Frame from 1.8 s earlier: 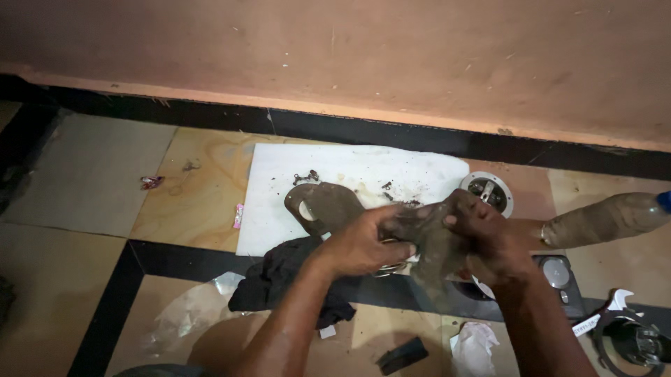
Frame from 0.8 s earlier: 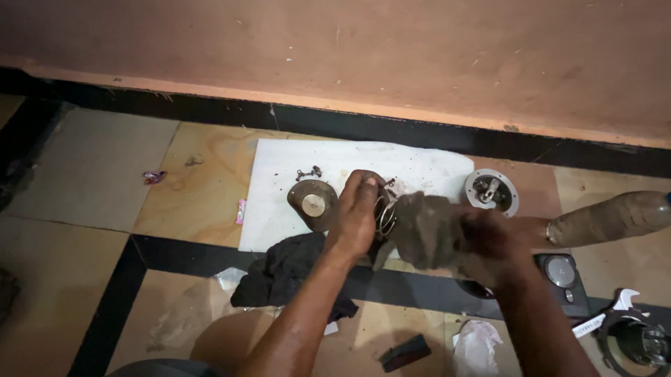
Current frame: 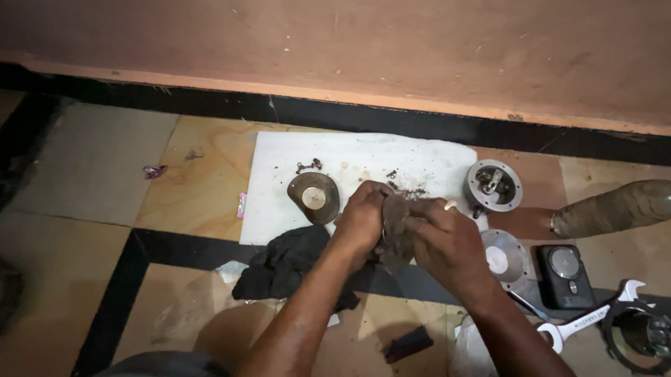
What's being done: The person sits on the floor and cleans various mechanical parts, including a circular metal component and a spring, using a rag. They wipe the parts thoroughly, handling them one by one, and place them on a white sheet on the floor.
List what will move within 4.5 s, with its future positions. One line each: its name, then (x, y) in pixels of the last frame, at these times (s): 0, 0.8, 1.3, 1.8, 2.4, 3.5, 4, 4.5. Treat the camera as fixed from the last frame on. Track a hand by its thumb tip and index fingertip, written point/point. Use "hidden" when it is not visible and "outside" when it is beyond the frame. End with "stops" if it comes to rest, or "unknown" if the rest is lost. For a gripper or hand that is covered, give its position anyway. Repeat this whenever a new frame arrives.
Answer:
dirty olive-brown rag: (395, 230) (409, 239) (413, 221) (416, 225) (399, 252) (402, 248) (411, 220) (404, 219)
metal coil spring: hidden (384, 206) (397, 216) (398, 212) (388, 202) (404, 205) hidden hidden
left hand: (381, 193)/(394, 192) (363, 170)/(380, 183) (385, 181)/(392, 208) (386, 178)/(391, 199) (376, 174)/(384, 191) (391, 183)/(401, 179) (386, 193)/(388, 206) (387, 200)/(385, 217)
right hand: (412, 226)/(406, 217) (417, 231)/(399, 213) (412, 221)/(403, 206) (421, 223)/(419, 213) (406, 230)/(388, 221) (409, 229)/(393, 229) (418, 209)/(423, 209) (409, 232)/(404, 220)

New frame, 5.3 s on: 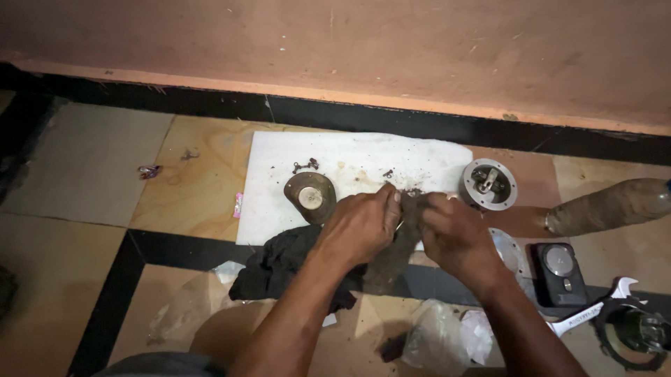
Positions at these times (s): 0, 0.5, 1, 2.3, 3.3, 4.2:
dirty olive-brown rag: (398, 243) (416, 227) (399, 232) (408, 233) (418, 204) (427, 205)
metal coil spring: (399, 220) (405, 216) hidden (398, 214) hidden (392, 202)
left hand: (395, 196)/(390, 201) (397, 192)/(398, 201) (391, 189)/(392, 200) (388, 198)/(398, 195) (395, 178)/(407, 178) (391, 176)/(394, 182)
right hand: (423, 224)/(422, 221) (423, 198)/(407, 203) (418, 223)/(408, 209) (420, 214)/(408, 198) (412, 224)/(418, 207) (430, 211)/(432, 213)

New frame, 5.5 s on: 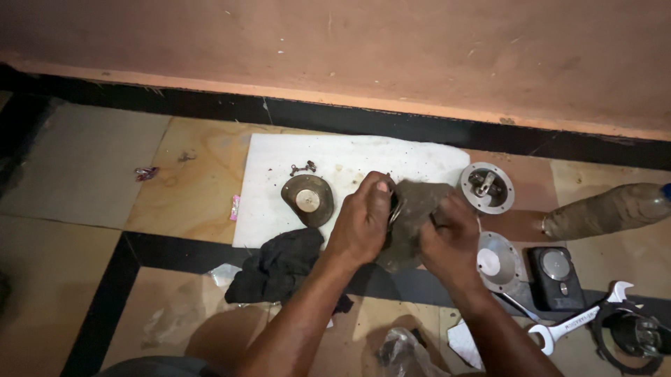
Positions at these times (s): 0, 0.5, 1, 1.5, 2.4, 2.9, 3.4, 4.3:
dirty olive-brown rag: (412, 218) (410, 216) (405, 231) (410, 245) (394, 226) (397, 236) (396, 228) (406, 206)
metal coil spring: (395, 207) (399, 213) (403, 219) (407, 224) hidden hidden (383, 222) (394, 204)
left hand: (379, 183)/(389, 192) (387, 190)/(390, 196) (386, 194)/(395, 199) (399, 209)/(402, 204) (375, 197)/(382, 189) (383, 195)/(389, 198) (380, 197)/(386, 195) (392, 203)/(394, 193)
right hand: (419, 211)/(416, 195) (411, 223)/(406, 210) (412, 220)/(410, 196) (415, 204)/(402, 212) (406, 213)/(403, 210) (398, 222)/(399, 220) (400, 208)/(401, 209) (411, 217)/(404, 204)

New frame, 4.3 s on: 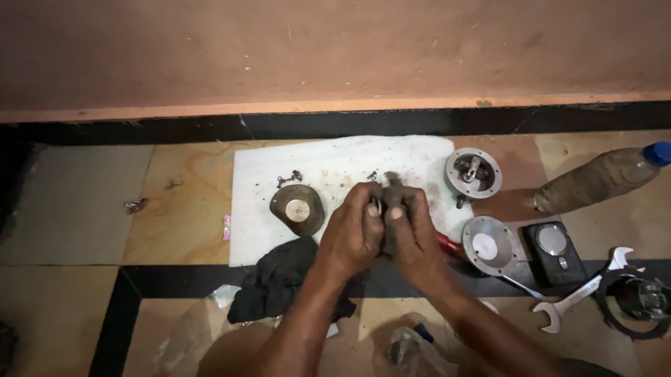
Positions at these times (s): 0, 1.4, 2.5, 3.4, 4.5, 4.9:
dirty olive-brown rag: (392, 204) (417, 206) (401, 227) (397, 223) (376, 233) (411, 223)
metal coil spring: (377, 204) (377, 199) (404, 212) (381, 222) (385, 212) (387, 208)
left hand: (375, 204)/(376, 193) (362, 195)/(366, 179) (384, 206)/(393, 192) (370, 189)/(381, 206) (362, 194)/(385, 204) (360, 185)/(374, 200)
right hand: (398, 214)/(390, 202) (419, 196)/(407, 176) (406, 193)/(397, 187) (403, 215)/(390, 201) (379, 230)/(370, 212) (428, 175)/(421, 170)

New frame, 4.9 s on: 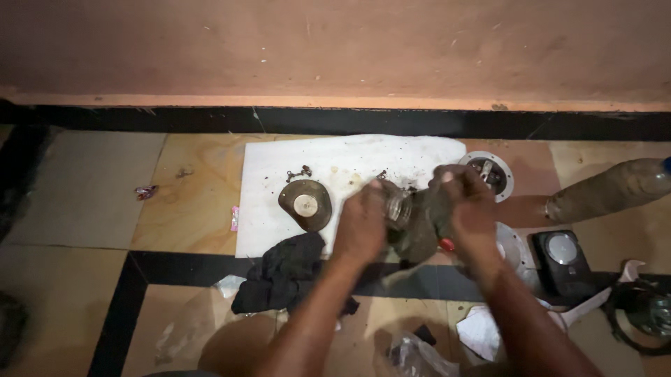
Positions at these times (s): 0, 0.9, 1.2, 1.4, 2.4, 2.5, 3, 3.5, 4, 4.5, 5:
dirty olive-brown rag: (421, 222) (413, 212) (417, 213) (375, 208) (363, 226) (396, 227) (389, 237) (400, 234) (404, 224) (411, 233) (406, 230)
metal coil spring: (397, 206) (365, 221) (352, 193) (347, 192) (316, 185) (339, 194) (373, 196) (395, 184) (395, 184) (404, 193) (402, 191)
left hand: (372, 182)/(385, 197) (370, 192)/(368, 190) (327, 161)/(359, 180) (332, 165)/(360, 171) (297, 168)/(320, 170) (313, 168)/(336, 173) (354, 169)/(374, 177) (396, 189)/(391, 165) (384, 178)/(385, 180) (411, 214)/(408, 173) (403, 208)/(396, 170)
right hand: (442, 174)/(434, 169) (443, 178)/(436, 178) (437, 192)/(416, 191) (374, 253)/(367, 213) (373, 241)/(365, 221) (413, 212)/(403, 188) (396, 218)/(385, 200) (412, 200)/(409, 201) (417, 201)/(415, 185) (427, 190)/(411, 189) (419, 201)/(413, 204)

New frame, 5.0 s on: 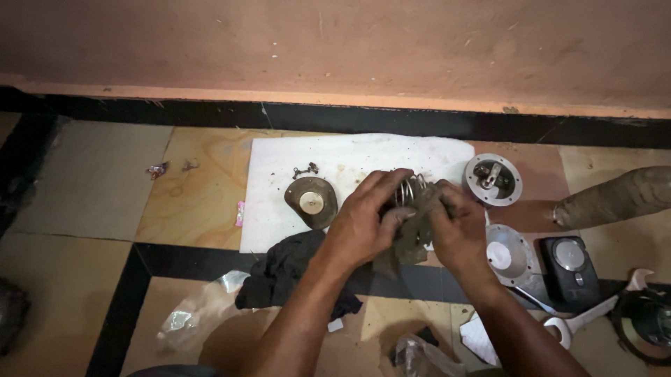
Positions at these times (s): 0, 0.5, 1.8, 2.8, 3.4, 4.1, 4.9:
dirty olive-brown rag: (413, 230) (433, 218) (420, 223) (416, 219) (425, 231) (423, 232) (422, 221)
metal coil spring: (411, 191) (398, 177) (405, 186) (392, 186) (417, 199) (415, 197) (379, 185)
left hand: (412, 208)/(405, 169) (380, 182)/(390, 156) (404, 192)/(404, 169) (381, 174)/(379, 161) (422, 207)/(416, 172) (424, 201)/(411, 170) (359, 169)/(373, 166)
right hand: (427, 201)/(421, 205) (443, 180)/(422, 179) (422, 195)/(412, 192) (430, 197)/(435, 190) (430, 198)/(428, 194) (434, 193)/(432, 187) (442, 187)/(443, 178)

